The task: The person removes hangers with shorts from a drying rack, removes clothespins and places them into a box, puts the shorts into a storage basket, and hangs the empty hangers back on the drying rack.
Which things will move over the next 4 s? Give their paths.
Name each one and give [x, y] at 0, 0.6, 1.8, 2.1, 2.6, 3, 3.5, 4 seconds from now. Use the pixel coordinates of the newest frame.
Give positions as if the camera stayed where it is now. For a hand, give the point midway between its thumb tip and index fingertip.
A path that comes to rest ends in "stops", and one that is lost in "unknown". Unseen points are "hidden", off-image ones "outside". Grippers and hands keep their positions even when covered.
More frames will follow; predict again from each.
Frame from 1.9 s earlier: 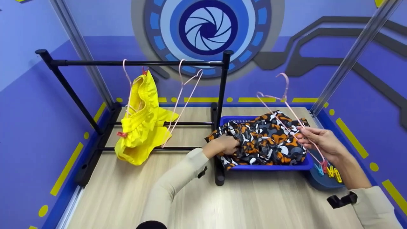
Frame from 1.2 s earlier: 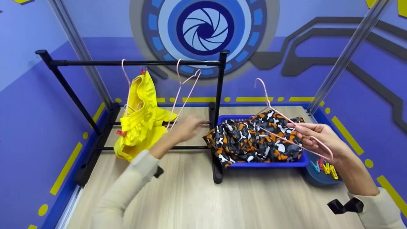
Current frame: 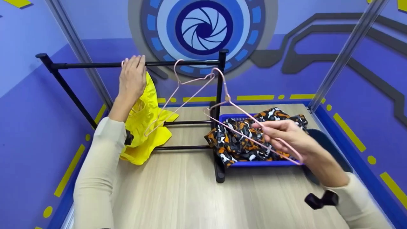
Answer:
pink wire hanger: [242, 121] [206, 89] [208, 89] [198, 87] [183, 93] [178, 94] [177, 89] [177, 89]
left hand: [148, 64] [147, 66] [148, 69] [148, 69] [148, 70] [148, 70] [147, 69] [186, 93]
right hand: [260, 130] [231, 120] [224, 111] [213, 112] [197, 119] [193, 127] [206, 131] [259, 120]

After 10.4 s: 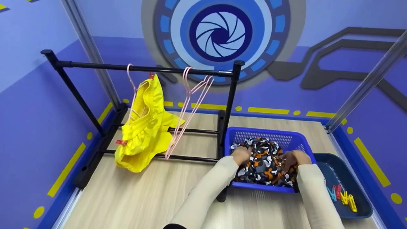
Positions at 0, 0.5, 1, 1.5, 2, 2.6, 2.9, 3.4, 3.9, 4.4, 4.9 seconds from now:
orange camouflage shorts: [265, 163] [263, 162] [262, 167] [261, 167] [265, 175] stops
yellow shorts: [145, 127] [145, 127] [145, 127] [145, 127] [144, 131] [157, 132] [169, 133] [169, 132] [169, 131] [166, 130] [162, 136]
pink wire hanger: [134, 99] [134, 99] [134, 99] [134, 99] [139, 97] [159, 101] [169, 104] [167, 103] [167, 105] [166, 104] [160, 106]
red clothespin: [121, 142] [121, 142] [121, 142] [121, 142] [121, 142] [162, 143] [162, 144] [163, 145] [164, 146] [164, 148] [166, 163]
red clothespin: [151, 76] [151, 76] [151, 76] [151, 76] [151, 76] [159, 77] [172, 77] [172, 77] [171, 77] [164, 75] [153, 74]
left hand: [251, 153] [249, 154] [246, 164] [192, 124] [138, 108] [162, 111] [170, 112] [138, 69] [137, 73] [137, 74] [134, 76]
right hand: [284, 167] [282, 168] [284, 171] [286, 167] [247, 152] [196, 152] [170, 144] [159, 131] [164, 130] [163, 132] [161, 141]

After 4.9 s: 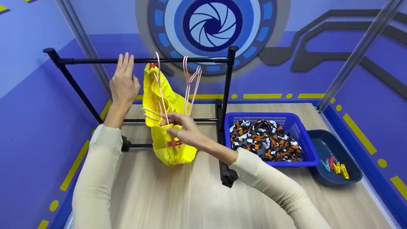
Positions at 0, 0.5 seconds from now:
red clothespin: [174, 143] [191, 144]
red clothespin: [153, 66] [144, 72]
left hand: [135, 68] [139, 86]
right hand: [167, 125] [179, 125]

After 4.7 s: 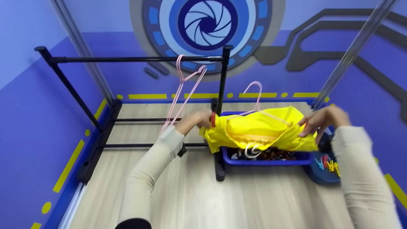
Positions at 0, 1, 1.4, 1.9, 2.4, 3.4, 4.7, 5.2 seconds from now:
pink wire hanger: [257, 120] [249, 129] [250, 129] [249, 128] stops
red clothespin: hidden hidden hidden [291, 137] [293, 129] [300, 113] hidden [323, 157]
red clothespin: [213, 120] [212, 128] stops
left hand: [210, 129] [208, 138] stops
right hand: [300, 132] [285, 148] [285, 148] [289, 137] [292, 128] [299, 110] unknown

